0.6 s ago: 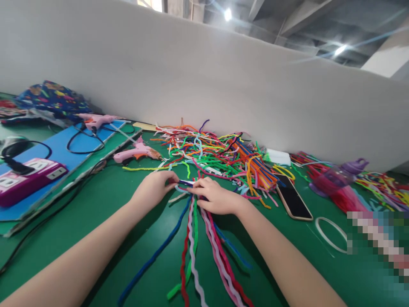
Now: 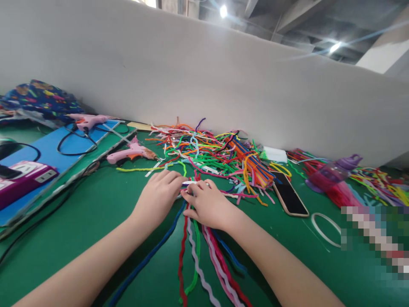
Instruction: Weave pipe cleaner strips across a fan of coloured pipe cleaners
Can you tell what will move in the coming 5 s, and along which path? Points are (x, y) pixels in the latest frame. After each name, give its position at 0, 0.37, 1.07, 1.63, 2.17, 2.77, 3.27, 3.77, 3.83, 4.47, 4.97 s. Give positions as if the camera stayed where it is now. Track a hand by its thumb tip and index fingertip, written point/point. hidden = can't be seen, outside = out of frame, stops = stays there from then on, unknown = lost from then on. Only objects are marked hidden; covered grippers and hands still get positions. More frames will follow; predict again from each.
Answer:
woven fan of coloured pipe cleaners: (197, 220) (197, 215) (196, 214) (197, 214) (198, 215) (196, 215) (196, 213) stops
left hand: (183, 187)/(187, 183) (182, 190)/(183, 194) (183, 189)/(187, 193) (182, 188)/(181, 190) (182, 188)/(183, 189) (185, 190)/(183, 191) (187, 189)/(186, 191) (187, 187)/(185, 189) (188, 186)/(185, 189) (186, 192)/(188, 192) (186, 190)/(185, 195)
right hand: (183, 213)/(183, 195) (192, 197)/(188, 193) (201, 193)/(199, 194) (208, 190)/(205, 192) (209, 191)/(208, 194) (210, 191)/(209, 191) (207, 189)/(206, 190) (205, 187)/(201, 190) (204, 187)/(201, 190) (204, 193)/(202, 192) (203, 189)/(202, 192)

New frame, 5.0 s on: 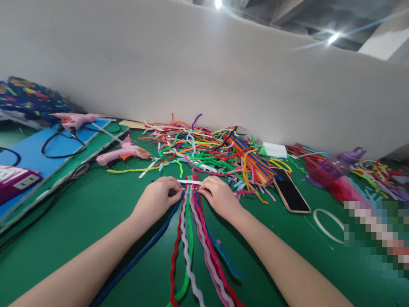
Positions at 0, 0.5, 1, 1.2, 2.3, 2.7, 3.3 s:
left hand: (181, 191)/(181, 196) (182, 191)/(179, 197) (189, 193)/(194, 186) (189, 194)/(193, 189) (186, 191)/(187, 189) stops
right hand: (200, 189)/(199, 193) (201, 189)/(201, 195) (200, 190)/(192, 183) (197, 196)/(186, 187) (212, 182)/(206, 178) (299, 191)/(291, 189) (276, 190)/(286, 185)

